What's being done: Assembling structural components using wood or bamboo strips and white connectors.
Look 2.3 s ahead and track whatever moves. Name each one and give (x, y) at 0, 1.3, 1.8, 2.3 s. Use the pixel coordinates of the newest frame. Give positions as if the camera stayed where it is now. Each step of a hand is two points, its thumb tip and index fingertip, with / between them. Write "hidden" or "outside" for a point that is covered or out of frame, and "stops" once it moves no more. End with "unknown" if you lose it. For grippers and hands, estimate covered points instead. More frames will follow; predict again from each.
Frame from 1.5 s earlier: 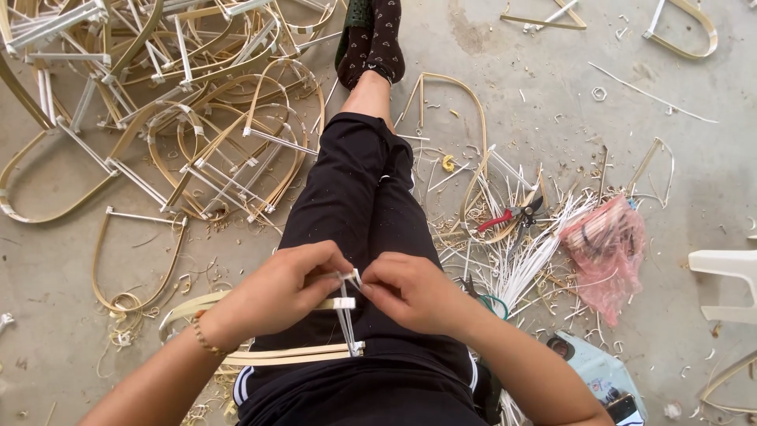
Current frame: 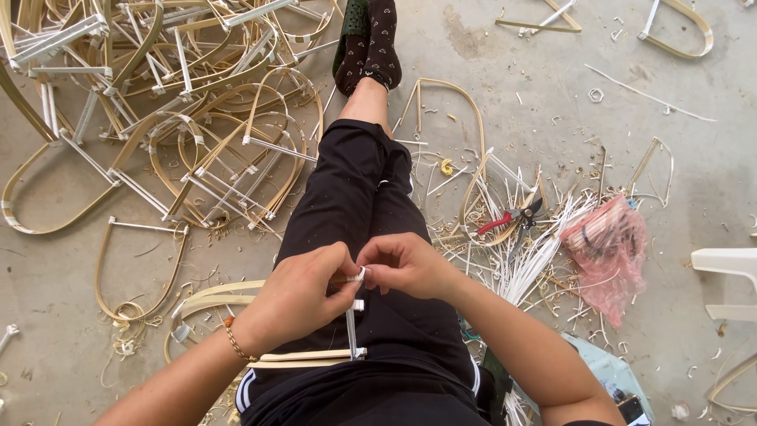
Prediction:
bamboo strip frame with white connectors: (296, 324) (303, 303) (289, 262) (314, 277)
left hand: (354, 287)/(344, 274) (347, 240)/(355, 231) (362, 210)/(372, 203) (377, 233)/(380, 225)
right hand: (366, 272)/(359, 271) (362, 243)/(359, 236) unknown

